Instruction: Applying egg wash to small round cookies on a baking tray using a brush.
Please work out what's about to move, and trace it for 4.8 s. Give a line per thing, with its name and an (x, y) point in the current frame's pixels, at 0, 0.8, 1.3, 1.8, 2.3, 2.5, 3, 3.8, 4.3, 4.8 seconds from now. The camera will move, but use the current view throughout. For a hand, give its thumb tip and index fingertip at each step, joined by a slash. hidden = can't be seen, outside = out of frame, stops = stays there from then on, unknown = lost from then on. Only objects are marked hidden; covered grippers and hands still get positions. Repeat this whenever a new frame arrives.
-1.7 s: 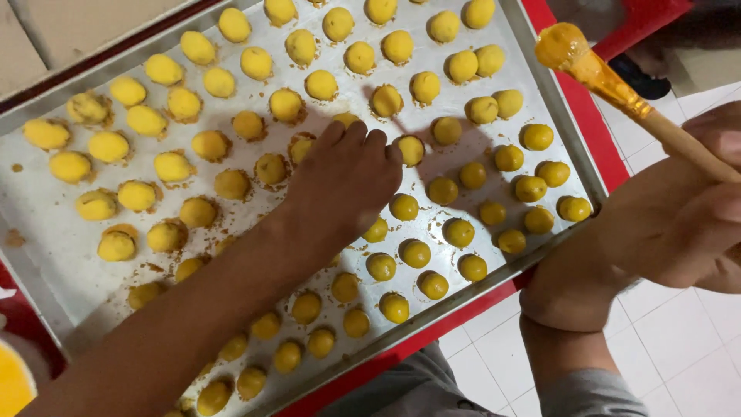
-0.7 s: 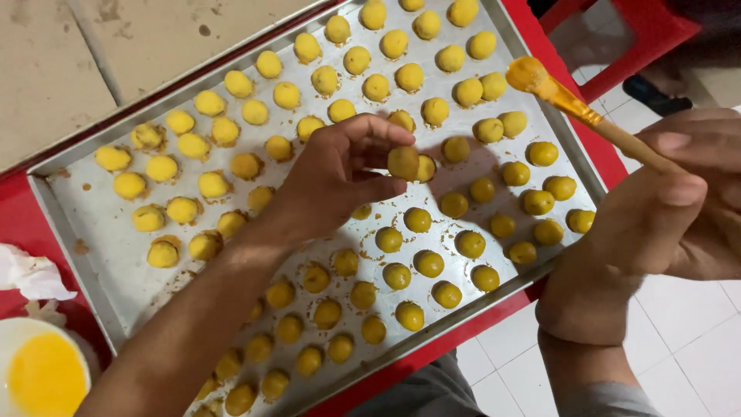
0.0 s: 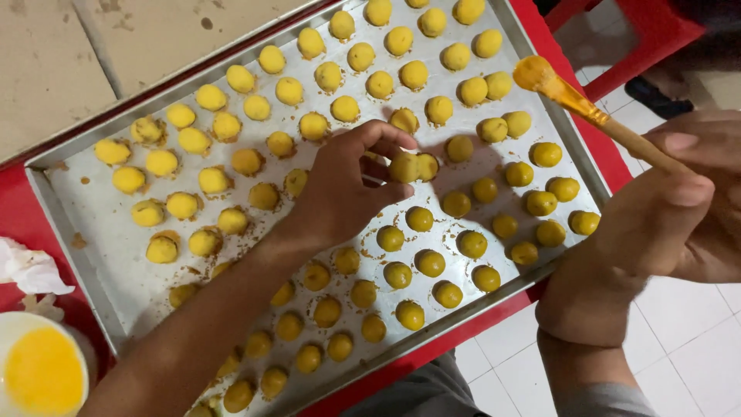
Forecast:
wooden-handled brush: (631, 140) (624, 134) (626, 137) (625, 135) (610, 128) (623, 138) (324, 248) (7, 366) outside outside
small round yellow cookie: (404, 168) (413, 163) (413, 173) (405, 183) (394, 184) (371, 198) (62, 402) outside outside outside
left hand: (412, 188)/(412, 154) (415, 188)/(417, 151) (416, 192)/(418, 157) (404, 200)/(405, 176) (395, 204)/(393, 172) (374, 218)/(371, 182) outside/(47, 387) outside outside outside
right hand: (700, 183)/(666, 147) (704, 183)/(665, 157) (709, 191)/(670, 159) (708, 187)/(673, 148) (672, 165)/(634, 138) (681, 168)/(666, 143) (344, 269)/(350, 243) (25, 393)/(9, 394) (17, 395)/outside (16, 383)/outside

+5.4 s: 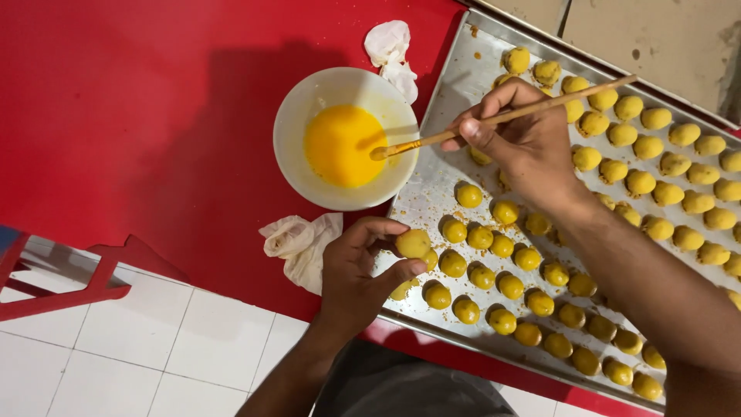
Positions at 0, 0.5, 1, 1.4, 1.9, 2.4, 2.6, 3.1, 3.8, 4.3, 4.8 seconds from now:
wooden-handled brush: (505, 117) (551, 145) (611, 212) (611, 204) (620, 227) (620, 223) (626, 215) (622, 224) (622, 232) (622, 252) (625, 201)
small round yellow cookie: (412, 243) (404, 235) (418, 244) (428, 250) (426, 248) (428, 248) (428, 245) (423, 236) (420, 233) (424, 232) (424, 237)
left hand: (422, 265)/(404, 233) (413, 256)/(393, 225) (431, 270)/(401, 241) (438, 275)/(415, 242) (438, 273)/(411, 243) (439, 269)/(417, 238) (435, 267)/(415, 235) (431, 256)/(409, 230) (429, 254)/(403, 234) (431, 255)/(408, 227) (431, 260)/(411, 225)
right hand: (462, 124)/(478, 125) (537, 138)/(543, 154) (562, 217)/(573, 223) (558, 207)/(576, 210) (567, 224)/(587, 228) (557, 222)/(576, 221) (562, 210)/(585, 210) (567, 223)/(593, 220) (568, 229)/(589, 230) (568, 250)/(589, 249) (570, 193)/(596, 193)

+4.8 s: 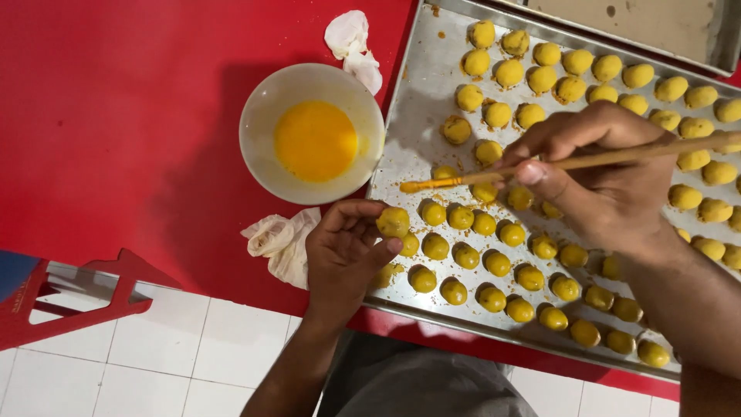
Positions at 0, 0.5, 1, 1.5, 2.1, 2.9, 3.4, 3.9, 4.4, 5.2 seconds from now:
wooden-handled brush: (573, 163) (461, 127) (432, 131) (443, 104) (509, 114) (533, 170) (546, 159) (549, 178) (558, 169) (563, 209)
small round yellow cookie: (393, 222) (375, 221) (374, 221) (375, 221) (366, 217) (378, 220) (380, 221) (389, 219) (377, 218) (386, 214)
left hand: (401, 245)/(379, 212) (381, 237)/(363, 212) (379, 236)/(364, 211) (380, 236)/(368, 209) (376, 238)/(350, 212) (389, 238)/(364, 211) (389, 240)/(366, 213) (396, 237)/(375, 211) (386, 239)/(361, 210) (395, 236)/(372, 212)
right hand: (520, 161)/(544, 158) (400, 153)/(406, 140) (383, 151)/(382, 150) (397, 127)/(402, 124) (480, 140)/(485, 135) (489, 192)/(505, 174) (493, 185)/(510, 166) (477, 205)/(497, 191) (497, 193)/(515, 174) (506, 227)/(524, 212)

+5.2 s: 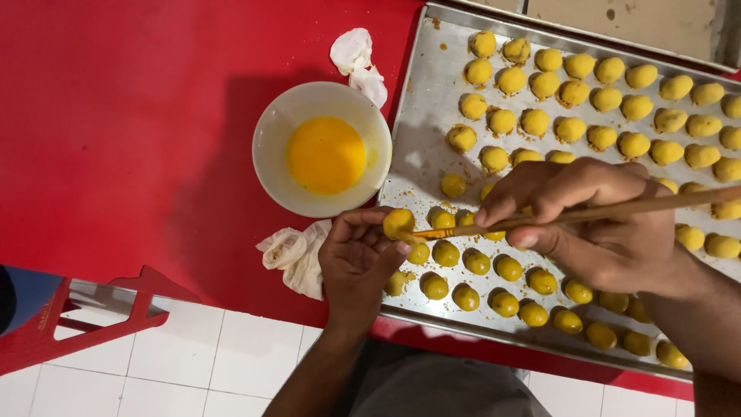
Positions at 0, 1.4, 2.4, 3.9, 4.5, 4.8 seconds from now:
wooden-handled brush: (573, 215) (573, 183) (566, 137) (440, 147) (496, 103) (541, 139)
small round yellow cookie: (398, 224) (395, 227) (399, 225) (395, 227) (383, 222) (386, 222)
left hand: (408, 244)/(385, 222) (402, 246)/(381, 221) (406, 242)/(392, 212) (404, 246)/(388, 219) (391, 241)/(373, 217) (395, 240)/(377, 215)
right hand: (517, 234)/(534, 220) (519, 202)/(540, 185) (487, 158)/(505, 158) (398, 162)/(396, 165) (464, 120)/(471, 120) (487, 172)/(502, 154)

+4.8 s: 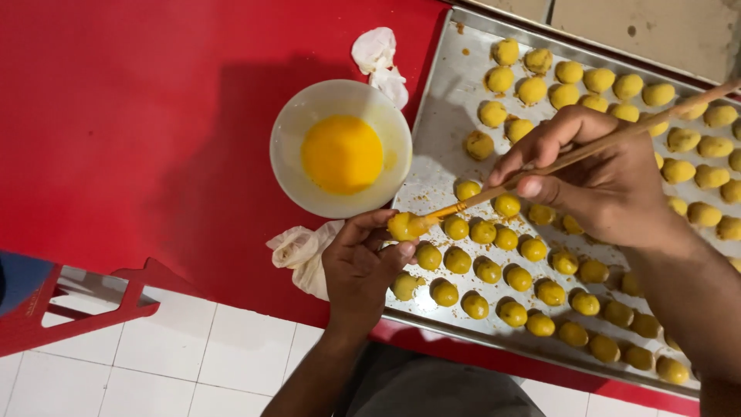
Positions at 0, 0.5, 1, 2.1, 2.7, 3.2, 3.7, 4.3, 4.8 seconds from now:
wooden-handled brush: (577, 154) (596, 166) (602, 182) (608, 184) (614, 192) (609, 196) (614, 192) (615, 200) (618, 198)
small round yellow cookie: (404, 227) (414, 230) (409, 232) (413, 238) (418, 235) (418, 238) (424, 238) (427, 242) (411, 230)
left hand: (412, 246)/(395, 218) (422, 249)/(403, 222) (417, 250)/(398, 223) (419, 257)/(401, 226) (425, 253)/(407, 227) (425, 257)/(407, 227) (427, 256)/(412, 225) (434, 260)/(417, 229) (418, 250)/(399, 225)
right hand: (517, 184)/(535, 167) (528, 195)/(547, 180) (529, 210)/(546, 198) (537, 209)/(558, 194) (535, 219)/(559, 202) (536, 219)/(563, 202) (544, 215)/(565, 202) (520, 231)/(541, 215) (538, 221)/(556, 209)

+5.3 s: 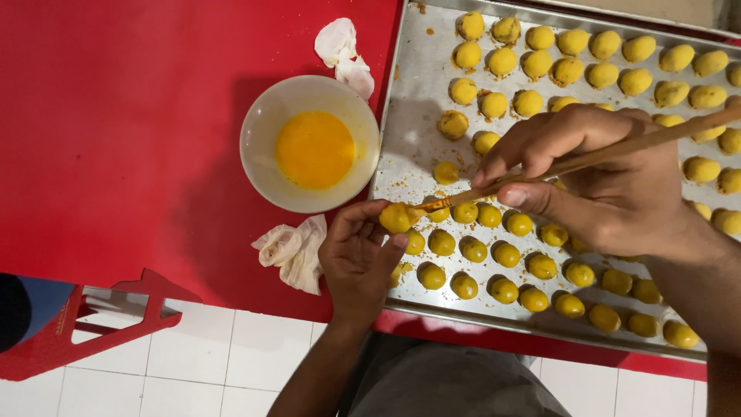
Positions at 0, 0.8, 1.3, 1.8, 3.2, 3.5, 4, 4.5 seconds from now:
wooden-handled brush: (577, 163) (562, 168) (576, 163) (581, 168) (584, 174) (586, 177) (590, 180) (587, 197)
small round yellow cookie: (396, 218) (394, 218) (384, 213) (383, 209) (400, 210) (396, 204) stops
left hand: (403, 235)/(384, 208) (402, 237)/(383, 204) (388, 234)/(372, 204) (385, 230)/(370, 203) (406, 230)/(382, 202) (399, 224)/(378, 197) (389, 216)/(379, 199) (387, 213)/(375, 199)
right hand: (501, 195)/(522, 173) (470, 207)/(491, 190) (498, 194)/(520, 178) (496, 201)/(517, 187) (509, 200)/(535, 186) (511, 203)/(534, 191) (514, 205)/(539, 193) (495, 225)/(508, 212)

